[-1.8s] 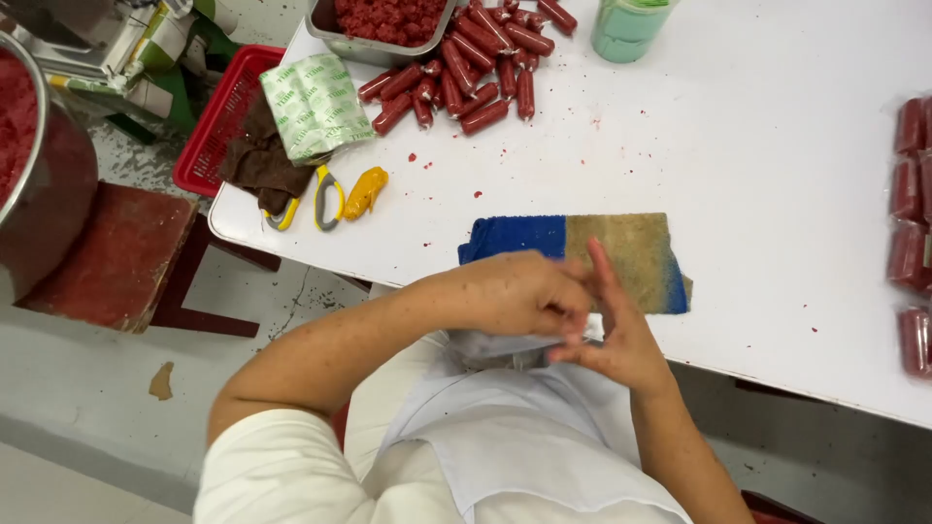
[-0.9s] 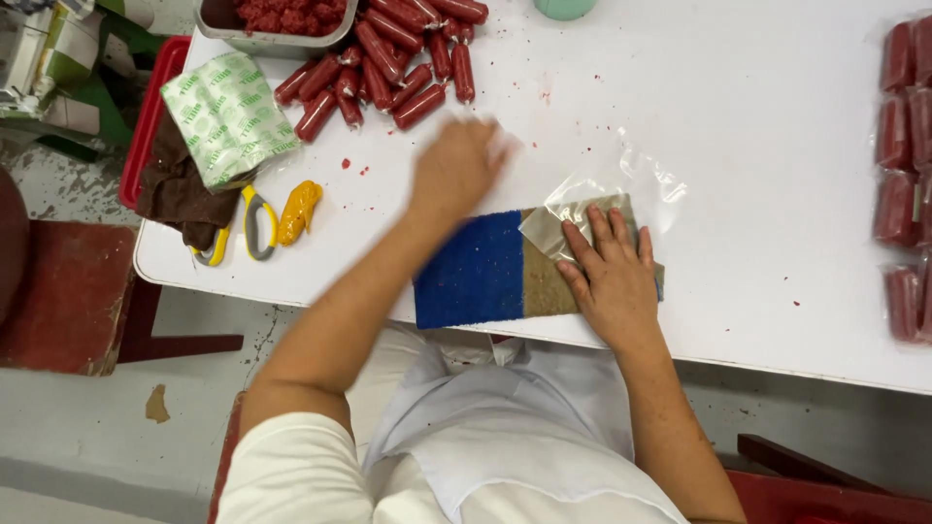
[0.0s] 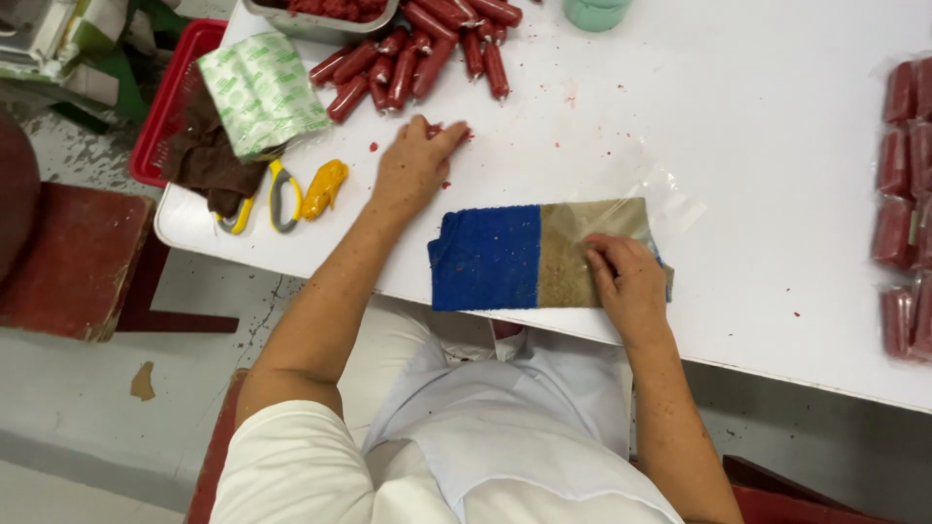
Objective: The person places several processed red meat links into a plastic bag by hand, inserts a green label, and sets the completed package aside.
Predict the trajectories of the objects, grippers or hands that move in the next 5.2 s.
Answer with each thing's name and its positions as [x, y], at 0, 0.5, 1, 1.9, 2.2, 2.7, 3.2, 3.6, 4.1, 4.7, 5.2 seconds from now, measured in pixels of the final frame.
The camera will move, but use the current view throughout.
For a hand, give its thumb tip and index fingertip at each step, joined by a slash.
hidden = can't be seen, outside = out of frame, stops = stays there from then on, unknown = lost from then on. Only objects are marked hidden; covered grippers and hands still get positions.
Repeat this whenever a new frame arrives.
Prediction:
clear plastic bag: [635, 207] [636, 207] [636, 199] [633, 201] [637, 206] [636, 206] [645, 213] [585, 213] [580, 236] [607, 235] [601, 248]
red meat link: [446, 134] [529, 256] [529, 256] [529, 256] [529, 256] [543, 260] [502, 215] [490, 299] [526, 297] [529, 310] [527, 278]
red meat link: hidden [483, 237] [513, 242] [513, 242] [513, 242] [500, 219] [489, 199] [478, 285] [514, 287] [525, 289] hidden
red meat link: [495, 70] [495, 70] [496, 59] [500, 239] [500, 239] [497, 214] [493, 187] hidden hidden hidden hidden
red meat link: hidden hidden hidden hidden [490, 166] [498, 238] [492, 183] [490, 258] [536, 260] [533, 265] hidden
left hand: [447, 158]/[464, 122] [463, 247]/[489, 219] [513, 95]/[505, 84] [409, 85]/[420, 52] [486, 185]/[500, 153] [549, 272]/[569, 255] [491, 227]/[511, 195] [486, 305]/[520, 238] [532, 314]/[548, 252] [543, 306]/[554, 242] [556, 293]/[556, 240]
right hand: [587, 251]/[586, 244] [582, 257]/[580, 242] [593, 250]/[582, 242] [583, 256]/[580, 242] [596, 257]/[580, 249] [590, 258]/[579, 250] [605, 264]/[599, 230] [558, 292]/[544, 251] [578, 295]/[581, 243] [585, 305]/[545, 245] [546, 296]/[532, 246]

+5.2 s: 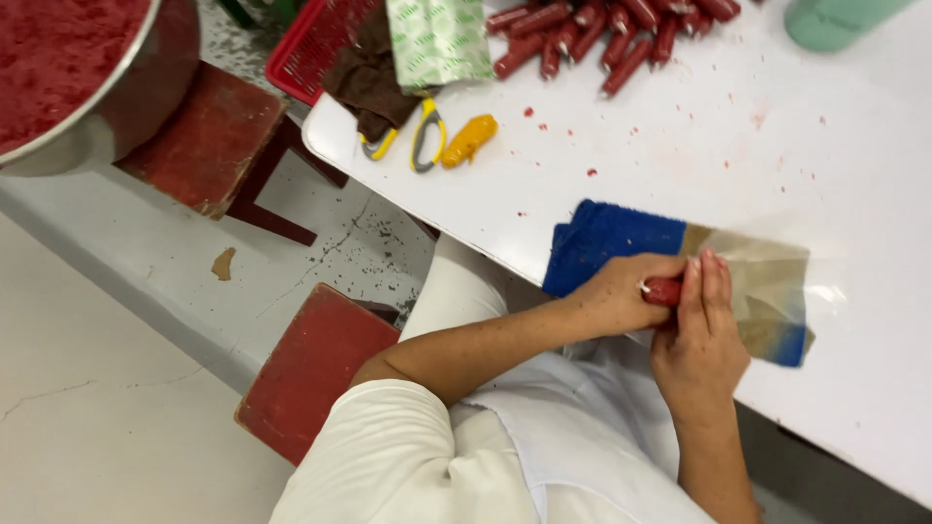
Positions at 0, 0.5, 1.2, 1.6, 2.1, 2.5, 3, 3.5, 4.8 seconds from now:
clear plastic bag: [769, 287] [722, 271] [695, 251] [681, 245] [666, 269] [657, 265] [655, 266] [690, 269] [719, 280]
red meat link: [664, 291] [635, 305] [699, 271] [699, 273] [683, 316] [686, 311] [678, 313] [701, 312] [775, 279]
red meat link: hidden hidden [707, 260] [703, 260] [688, 299] [680, 292] [676, 293] [703, 296] [757, 269]
red meat link: hidden hidden [715, 238] [707, 241] [687, 265] [687, 262] [682, 265] [709, 257] hidden
red meat link: hidden hidden [703, 230] [694, 224] [679, 245] [687, 243] [681, 245] [704, 238] hidden
red meat link: [520, 54] [520, 54] [520, 54] [520, 54] [520, 54] [533, 46] [540, 261] [679, 276] hidden
left hand: [683, 315]/[704, 262] [649, 336]/[677, 269] [666, 270]/[702, 223] [671, 281]/[699, 247] [680, 313]/[683, 292] [526, 61]/[535, 31] [534, 268]/[543, 244] [665, 297]/[687, 267] [658, 323]/[634, 318]
right hand: [676, 315]/[691, 261] [658, 321]/[671, 261] [666, 321]/[625, 301] [738, 270]/[747, 247] [715, 290]/[724, 271] [723, 282]/[734, 266] [716, 289]/[727, 275] [741, 295]/[789, 264] [674, 294]/[689, 263]

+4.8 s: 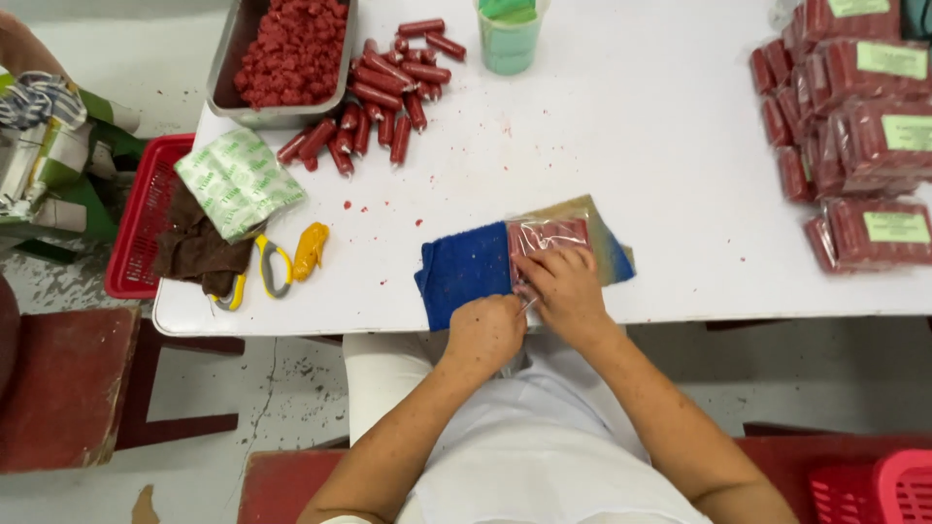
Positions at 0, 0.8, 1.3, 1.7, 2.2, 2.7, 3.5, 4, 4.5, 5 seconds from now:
clear plastic bag: [548, 258] [544, 253] [551, 261] [537, 251] [521, 267] [514, 263] [529, 274] stops
red meat link: [578, 236] [576, 244] [585, 256] [567, 274] [545, 296] [545, 290] stops
red meat link: [564, 236] [561, 240] [570, 251] [557, 264] [542, 281] [542, 275] stops
red meat link: hidden [513, 225] [526, 225] [531, 223] [536, 236] [536, 230] [548, 231] stops
left hand: [526, 313]/[510, 320] [533, 256]/[535, 244] [563, 286]/[543, 246] [514, 254]/[513, 230] [496, 241]/[447, 212] [452, 247]/[418, 224] [444, 318]/[436, 281] [415, 284]/[412, 274] [410, 283]/[407, 271] [497, 230]/[488, 221]
right hand: [522, 286]/[515, 259] [571, 314]/[560, 304] [550, 317]/[542, 310] [559, 276]/[548, 252] [537, 288]/[536, 237] [527, 303]/[540, 225] [562, 50]/[548, 34] unknown

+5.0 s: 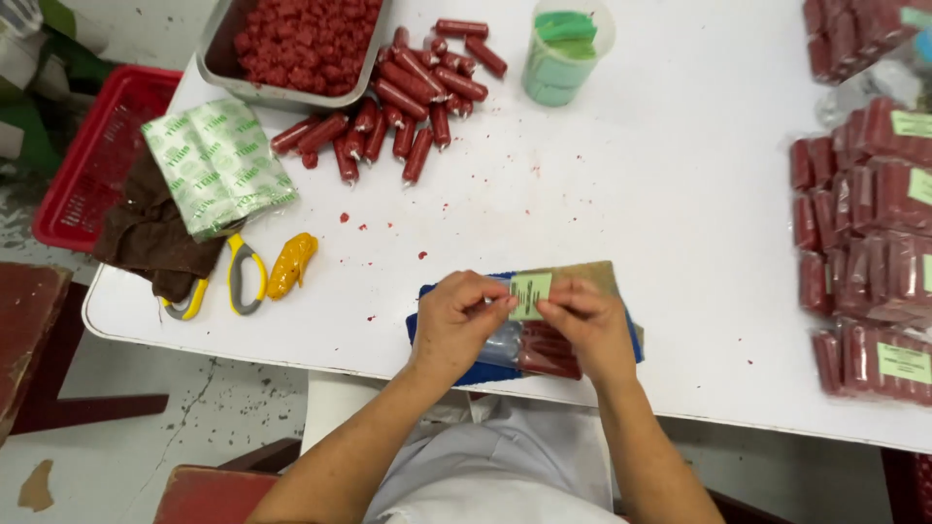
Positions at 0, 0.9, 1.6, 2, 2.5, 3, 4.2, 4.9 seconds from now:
clear plastic bag: [532, 344] [536, 332] [521, 329] [543, 334] [564, 316] [573, 336] [559, 318] [545, 306]
red meat link: [550, 367] [561, 371] [564, 368] [565, 380] [512, 331] hidden hidden [515, 308]
red meat link: [550, 349] [564, 353] hidden hidden [529, 327] hidden hidden [531, 308]
red meat link: [556, 297] [553, 298] hidden hidden [587, 311] hidden hidden [580, 307]
red meat link: [550, 333] [564, 334] hidden hidden [548, 325] hidden hidden [548, 308]
green paper label: [530, 295] [535, 334] [557, 329] [578, 345] hidden hidden hidden [545, 325]
left hand: [514, 304]/[506, 291] [523, 333]/[522, 330] [488, 371]/[479, 357] [499, 371]/[495, 371] [541, 360]/[522, 273] [543, 348]/[554, 332] [560, 345]/[542, 293] [478, 320]/[503, 302]
right hand: [534, 302]/[541, 298] [556, 401]/[565, 293] [508, 290]/[502, 282] [544, 304]/[535, 283] [617, 306]/[626, 282] [580, 338]/[597, 319] [602, 315]/[637, 245] [563, 329]/[618, 261]

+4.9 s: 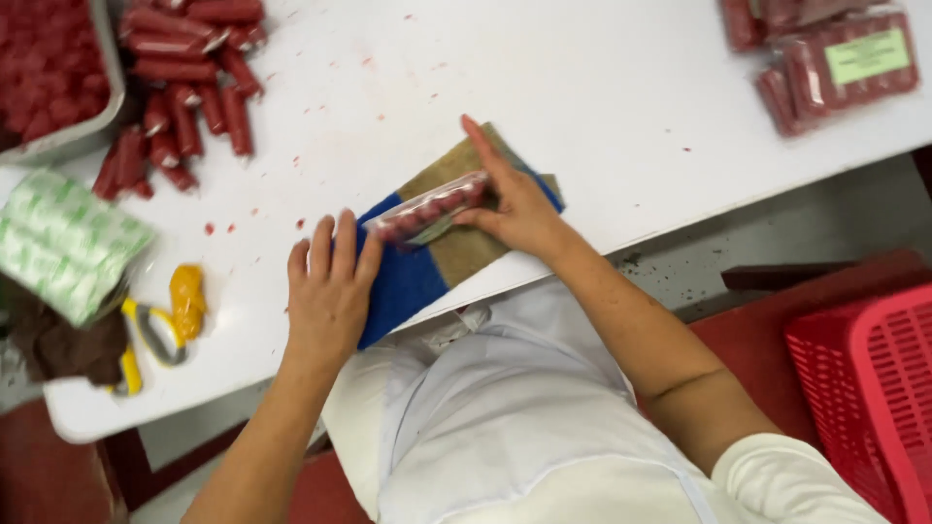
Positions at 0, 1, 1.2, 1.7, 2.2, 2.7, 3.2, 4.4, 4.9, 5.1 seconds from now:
clear plastic bag: [428, 210] [871, 47] [873, 46] hidden hidden hidden hidden hidden hidden hidden
green paper label: [433, 230] [891, 33] [890, 35] hidden hidden hidden hidden hidden hidden hidden
clear plastic bag: hidden hidden hidden hidden hidden [378, 320] [482, 177] [484, 157] [501, 152] [504, 148]
red meat link: hidden hidden hidden hidden hidden hidden hidden [288, 156] [294, 154] [396, 207]
left hand: [348, 266]/[366, 235] [417, 286]/[408, 250] [407, 280]/[404, 250] [310, 323]/[315, 266] [126, 290]/[119, 278] [380, 336]/[381, 330] [456, 233]/[434, 191] [202, 108]/[186, 80] [304, 180]/[274, 126] [402, 236]/[389, 204]
right hand: [454, 224]/[466, 123] [917, 18]/outside outside [476, 260]/[453, 233] [474, 260]/[454, 252] [433, 390]/[372, 300] [496, 158]/[533, 50] [465, 212]/[459, 205] [465, 226]/[459, 198] [482, 205]/[463, 210]

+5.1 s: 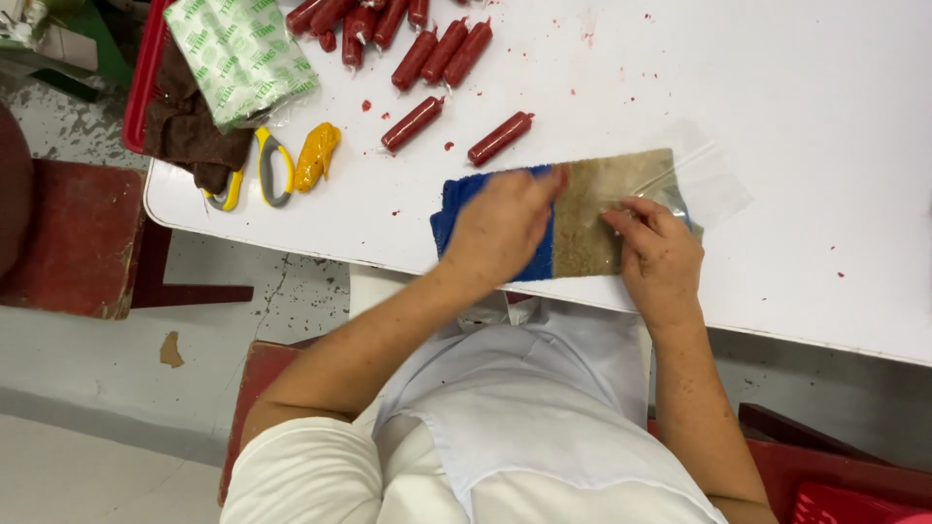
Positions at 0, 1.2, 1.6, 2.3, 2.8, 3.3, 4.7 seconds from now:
clear plastic bag: [681, 182] [660, 162] [659, 164] [662, 159] [655, 159] [653, 147] [660, 157]
red meat link: [555, 180] [540, 221] stops
red meat link: [499, 138] [525, 200] [529, 208] stops
red meat link: [412, 124] [412, 124] [468, 139] [519, 199] stops
left hand: [544, 209]/[551, 175] [528, 203]/[510, 159] [475, 163]/[476, 130] [381, 19]/[397, 11] outside outside [482, 55]/[444, 19]
right hand: [625, 221]/[605, 216] [605, 228]/[602, 214] stops

